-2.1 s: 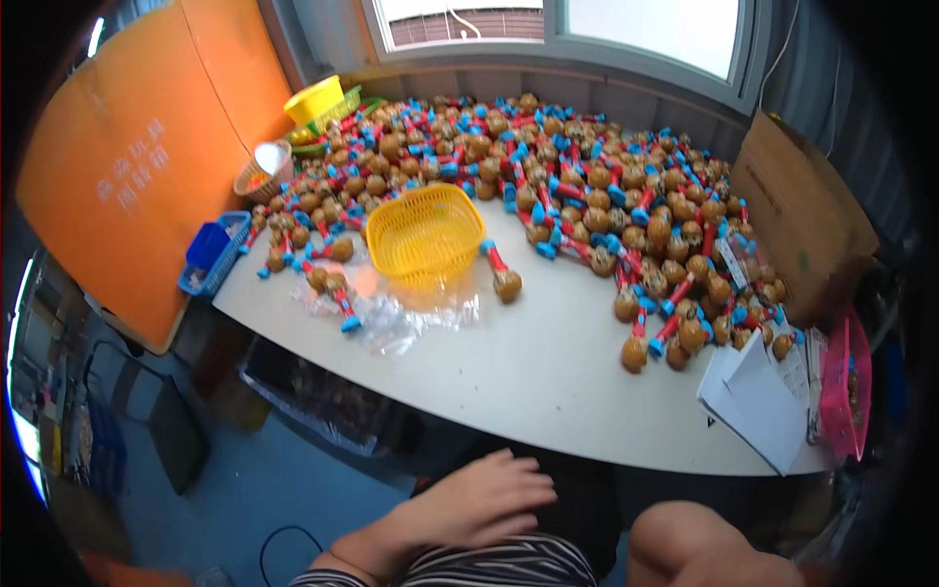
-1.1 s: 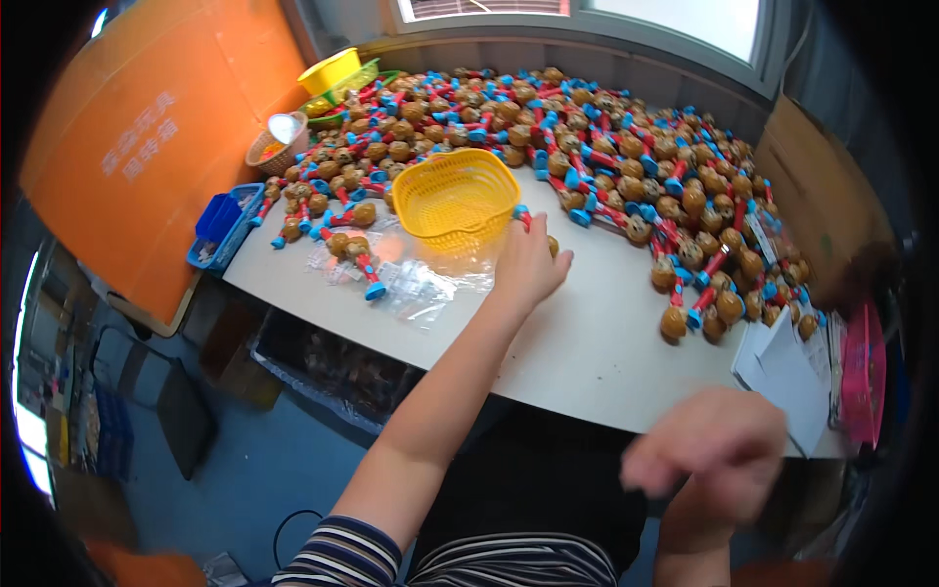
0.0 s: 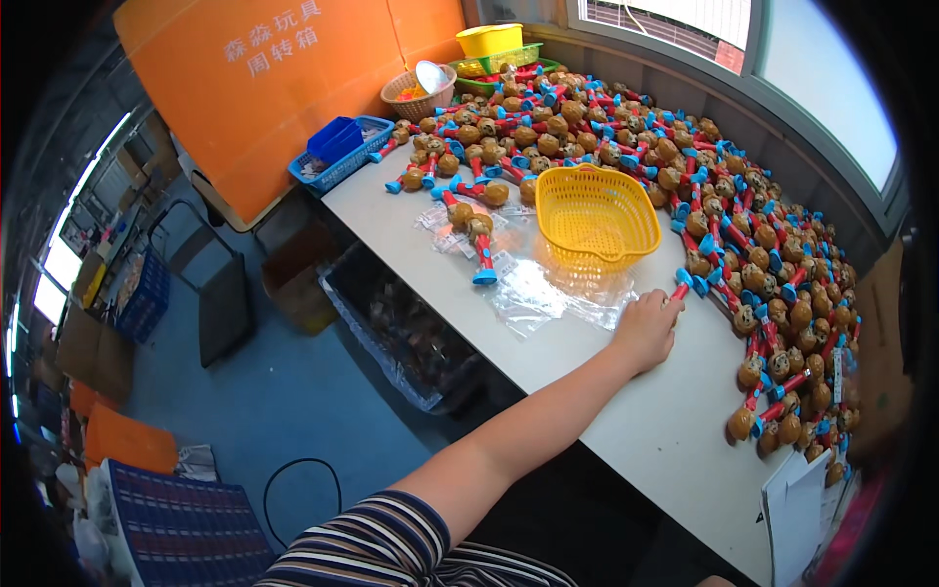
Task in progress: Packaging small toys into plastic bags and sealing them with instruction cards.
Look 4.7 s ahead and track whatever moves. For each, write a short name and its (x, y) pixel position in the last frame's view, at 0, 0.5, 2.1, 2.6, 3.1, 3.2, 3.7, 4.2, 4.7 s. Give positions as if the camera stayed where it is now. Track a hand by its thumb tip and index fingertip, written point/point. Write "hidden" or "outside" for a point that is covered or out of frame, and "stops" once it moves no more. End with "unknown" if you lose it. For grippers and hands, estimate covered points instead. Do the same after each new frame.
toy figure with brown head, red body and blue base: (675, 296) (697, 311) (700, 354) stops
toy figure with brown head, red body and blue base: (483, 247) (483, 247) (483, 247) (483, 247) (483, 247) (483, 247) (545, 257) (561, 248) (561, 248)
clear plastic bag with label and printed header: hidden hidden hidden hidden hidden hidden (597, 343) (620, 333) (633, 337)
left hand: (670, 333)/(679, 310) (681, 343)/(694, 318) (606, 338)/(609, 323) (565, 305)/(565, 292) (594, 335)/(596, 314) (590, 343)/(587, 320) (530, 267)/(534, 249) (612, 289)/(610, 261) (624, 379)/(628, 362)

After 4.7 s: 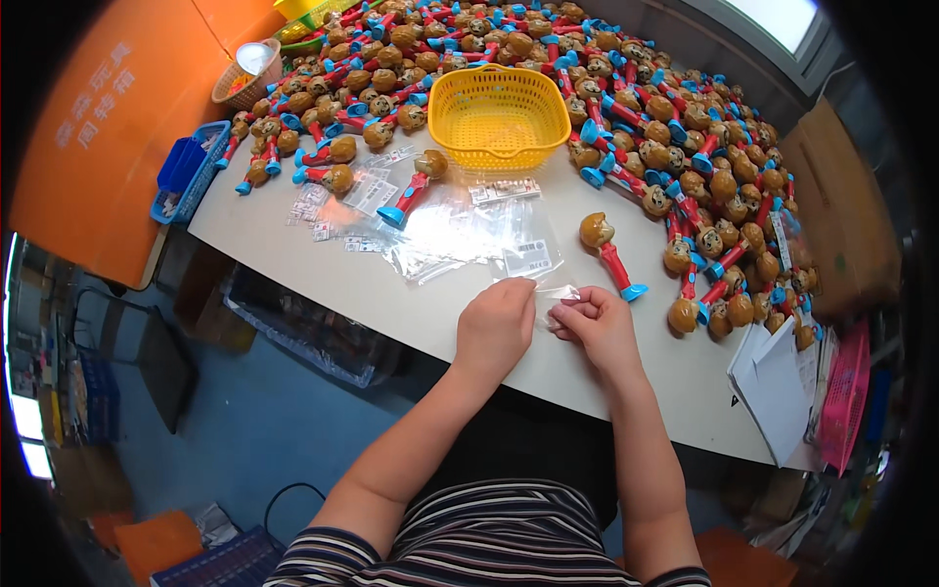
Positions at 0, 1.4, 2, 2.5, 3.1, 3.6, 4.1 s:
toy figure with brown head, red body and blue base: (609, 254) (597, 308) (584, 308) (582, 287) (583, 275) (585, 281) (577, 278)
clear plastic bag with label and printed header: (525, 252) (532, 253) (548, 255) (574, 263) (579, 275) (582, 279) (574, 275)
left hand: (529, 300)/(528, 281) (574, 303)/(573, 293) (578, 313)/(576, 305) (589, 340)/(592, 328) (589, 361)/(592, 329) (579, 351)/(574, 356) (574, 344)/(573, 354)
right hand: (557, 302)/(562, 303) (616, 332)/(608, 320) (589, 361)/(599, 323) (602, 342)/(627, 324) (596, 341)/(611, 320) (597, 377)/(604, 364) (578, 375)/(580, 363)

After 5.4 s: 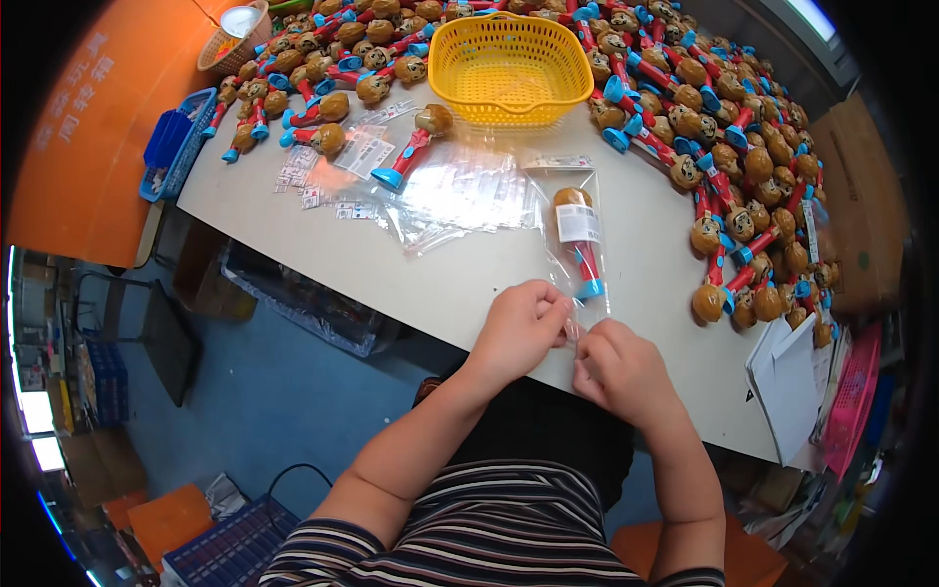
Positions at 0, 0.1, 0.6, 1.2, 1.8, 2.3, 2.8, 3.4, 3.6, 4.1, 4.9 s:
toy figure with brown head, red body and blue base: (581, 239) (568, 231) (574, 234) (572, 227) (572, 237) (572, 241) (567, 249) (573, 267) (571, 263) stops
clear plastic bag with label and printed header: (577, 235) (564, 228) (568, 229) (565, 221) (564, 228) (567, 236) (564, 241) (569, 254) stops
left hand: (572, 303)/(568, 313) (563, 294)/(560, 303) (570, 297)/(565, 309) (556, 293)/(555, 300) (535, 325)/(518, 276) (543, 332)/(550, 324) (549, 330)/(568, 311) (540, 330)/(544, 322) (537, 331)/(537, 325) (536, 325)/(529, 323) (567, 346)/(571, 333)
right hand: (581, 362)/(585, 350) (578, 366)/(581, 357) (574, 341)/(578, 328) (715, 323)/(709, 323) (631, 193)/(633, 184) (612, 333)/(611, 322) (603, 332)/(606, 314) (604, 336)/(605, 330) (613, 329)/(609, 329) (606, 318)/(607, 326) (596, 359)/(594, 321)

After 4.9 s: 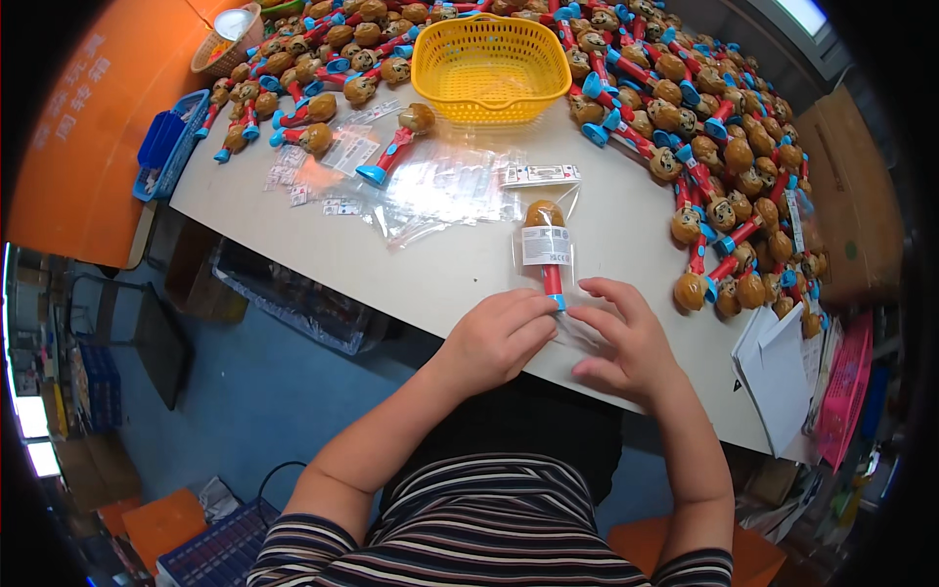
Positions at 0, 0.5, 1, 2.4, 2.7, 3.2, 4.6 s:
toy figure with brown head, red body and blue base: (547, 252) (548, 256) (551, 255) (566, 235) (570, 240) (564, 260) hidden
clear plastic bag with label and printed header: (546, 245) (547, 249) (549, 248) (566, 238) (570, 240) (564, 260) hidden
left hand: (548, 336)/(552, 322) (539, 321)/(541, 309) (546, 332)/(555, 301) (516, 333)/(544, 296) (528, 322)/(534, 310) (531, 314)/(518, 312) (393, 216)/(376, 189)
right hand: (578, 348)/(574, 310) (576, 323)/(579, 319) (578, 357)/(587, 344) (598, 328)/(586, 308) (593, 333)/(597, 321) (594, 319)/(597, 325) (606, 321)/(602, 319)

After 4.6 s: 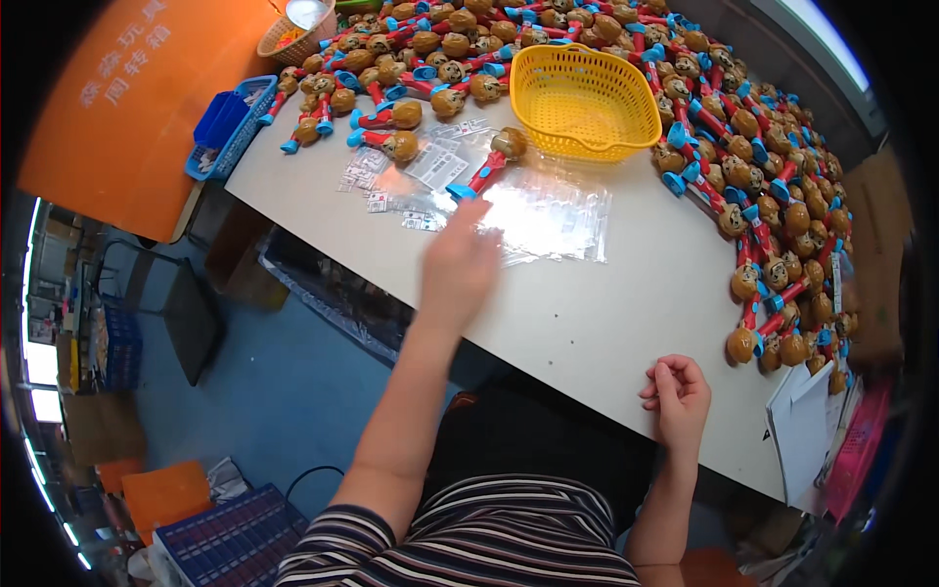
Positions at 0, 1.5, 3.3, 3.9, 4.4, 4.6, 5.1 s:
toy figure with brown head, red body and blue base: (747, 323) (747, 323) (721, 349) (690, 403) (690, 385) (678, 390) (675, 396)
clear plastic bag with label and printed header: hidden (560, 229) (625, 295) (635, 307) (618, 311) (625, 306) (654, 304)
left hand: (476, 240)/(462, 209) (605, 291)/(594, 258) (621, 353)/(630, 346) (651, 362)/(656, 351) (657, 360)/(663, 352) (663, 353)/(669, 347) (670, 374)/(679, 365)
right hand: (662, 366)/(658, 362) (610, 249)/(605, 270) (737, 349)/(739, 319) (677, 426)/(685, 408) (675, 407)/(689, 386) (664, 406)/(673, 385) (658, 410)/(683, 380)

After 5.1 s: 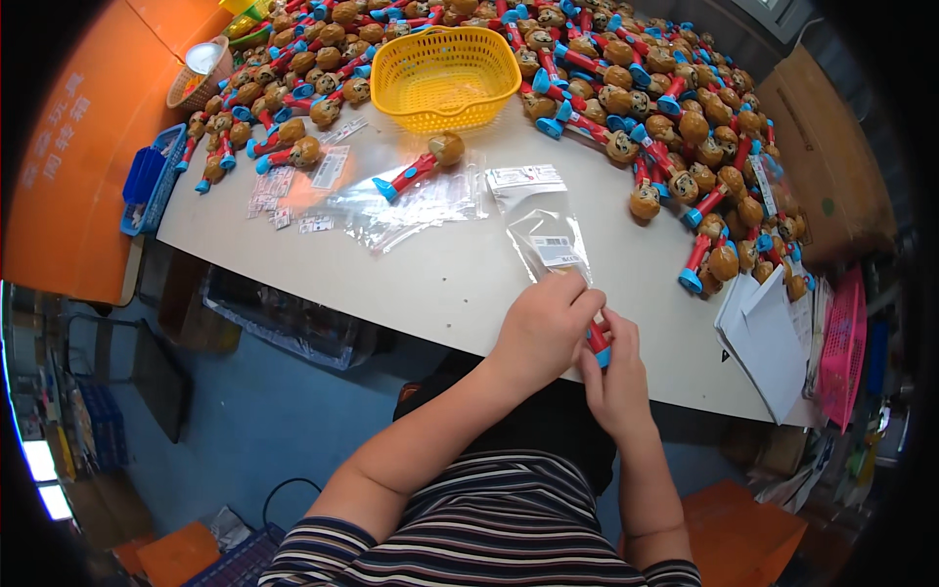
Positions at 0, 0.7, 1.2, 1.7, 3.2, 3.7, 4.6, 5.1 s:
toy figure with brown head, red body and blue base: (593, 332) (560, 283) (542, 268) (527, 259) (529, 258) (530, 262) (528, 265) (522, 275)
clear plastic bag with label and printed header: (547, 245) (552, 263) (541, 265) (530, 255) (529, 258) (533, 267) (533, 266) (526, 273)
left hand: (585, 311)/(591, 300) (584, 351)/(593, 332) (562, 350)/(563, 314) (528, 338)/(527, 328) (415, 295)/(412, 303) (448, 65)/(440, 62) (505, 354)/(516, 342) (499, 349)/(495, 344)
right hand: (586, 352)/(604, 315) (593, 339)/(614, 321) (566, 328)/(589, 311) (561, 322)/(577, 302) (583, 332)/(605, 346) (582, 341)/(602, 355) (583, 352)/(578, 341) (570, 337)/(581, 344)

